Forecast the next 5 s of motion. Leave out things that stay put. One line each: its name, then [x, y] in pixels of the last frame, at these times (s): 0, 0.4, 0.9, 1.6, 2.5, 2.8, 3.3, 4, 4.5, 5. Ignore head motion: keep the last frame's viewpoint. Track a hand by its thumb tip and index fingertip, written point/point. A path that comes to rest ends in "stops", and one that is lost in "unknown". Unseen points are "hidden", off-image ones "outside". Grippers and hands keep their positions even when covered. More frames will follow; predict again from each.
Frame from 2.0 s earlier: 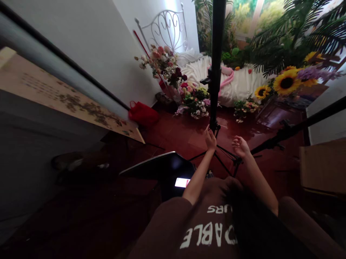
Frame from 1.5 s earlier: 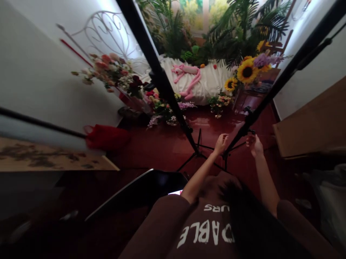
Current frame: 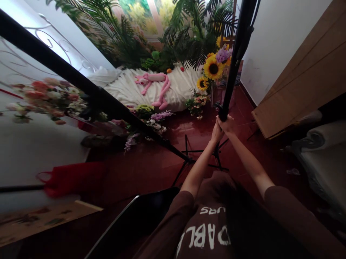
black telescopic light stand: [128, 117] [128, 117] [128, 117] [128, 117] [128, 117] [132, 121] [129, 118] [119, 118] [126, 115] [120, 124]
black telescopic light stand: [230, 88] [229, 87] [229, 87] [229, 89] [228, 103] stops
left hand: [226, 125]/[221, 116] [228, 119]/[225, 120] [226, 119]/[223, 122] [226, 120]/[223, 122] [187, 147]/[179, 149] [165, 137]/[158, 132] [161, 130]/[162, 136] [162, 130]/[162, 136] [161, 132]/[159, 134] unknown
right hand: [217, 116]/[219, 117] [219, 91]/[221, 94] [228, 115]/[226, 114] [228, 122]/[233, 128] [213, 137]/[213, 140] [195, 141]/[194, 144] [165, 137]/[173, 143] [112, 125]/[89, 95] [140, 133]/[125, 121] [159, 142]/[152, 132]

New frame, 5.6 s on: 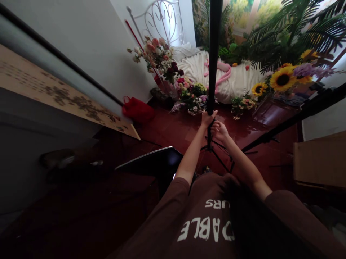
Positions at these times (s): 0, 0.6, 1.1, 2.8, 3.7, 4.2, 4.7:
black telescopic light stand: [291, 123] [291, 123] [291, 123] [308, 107] [300, 110] [300, 109] [301, 112]
left hand: [217, 111]/[214, 116] [214, 109]/[212, 111] [230, 133]/[225, 130] [277, 135]/[270, 137] [275, 135]/[270, 136] [275, 135]/[270, 136] [270, 139]/[266, 135]
right hand: [216, 119]/[217, 125] [228, 130]/[229, 131] [273, 145]/[268, 147] [306, 95]/outside [278, 143]/[283, 135] [276, 137]/[274, 137] [263, 145]/[262, 146]

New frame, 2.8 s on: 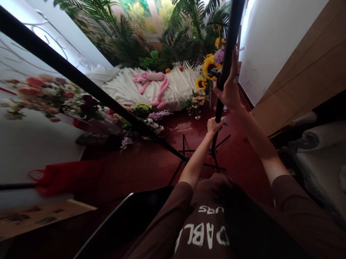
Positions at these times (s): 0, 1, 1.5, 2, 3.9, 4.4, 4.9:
black telescopic light stand: [123, 114] [123, 114] [123, 114] [123, 114] [122, 108] [104, 110] [109, 113]
black telescopic light stand: [223, 88] [222, 91] [222, 91] [222, 93] [213, 107] stops
left hand: [223, 118]/[221, 122] [222, 119]/[220, 122] [223, 119]/[221, 121] [220, 125]/[217, 122] [157, 132]/[155, 134] unknown
right hand: [211, 80]/[232, 56] [226, 125]/[227, 117] [225, 120]/[223, 121] [220, 131]/[220, 133] [141, 135]/[147, 134] [92, 115]/[109, 116] [153, 140]/[157, 133]

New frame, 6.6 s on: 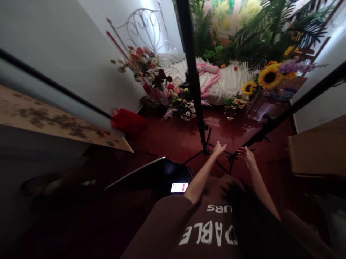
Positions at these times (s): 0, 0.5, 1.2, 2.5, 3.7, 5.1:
black telescopic light stand: [281, 117] [297, 108] [300, 105] [296, 105] [292, 107] [279, 120]
left hand: [226, 144]/[221, 141] [271, 137]/[266, 133] [269, 135]/[266, 132] [264, 136]/[264, 132] [263, 137]/[262, 133] [203, 118]/[202, 117]
right hand: [245, 147]/[242, 149] [268, 139]/[267, 141] [266, 138]/[270, 133] [271, 140]/[272, 136] unknown

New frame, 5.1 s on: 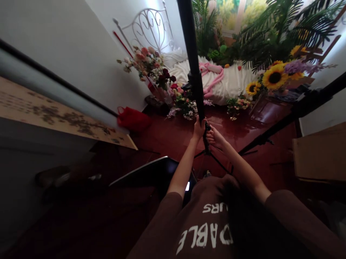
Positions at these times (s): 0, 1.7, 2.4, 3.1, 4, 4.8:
black telescopic light stand: [285, 121] [285, 121] [285, 121] [285, 121] [293, 111] [292, 110]
right hand: [209, 124]/[211, 133] [197, 121]/[199, 106] [207, 128]/[210, 127] [221, 132]/[217, 127] [271, 141]/[268, 143] [270, 142]/[271, 141]

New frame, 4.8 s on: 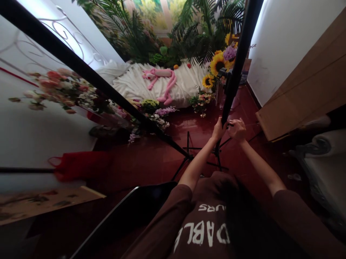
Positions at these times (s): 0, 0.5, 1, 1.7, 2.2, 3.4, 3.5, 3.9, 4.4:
black telescopic light stand: [231, 91] [230, 90] [231, 92] [230, 92] [232, 91] [230, 105] stops
left hand: [227, 122]/[225, 120] [228, 122]/[225, 119] [227, 123]/[224, 115] [227, 122]/[224, 118] [226, 125]/[223, 120] [162, 128]/[163, 130] stops
right hand: [229, 125]/[229, 124] [222, 83]/[227, 70] [219, 111]/[223, 105] [231, 121]/[234, 119] [232, 120]/[235, 122] [170, 133]/[174, 143] unknown

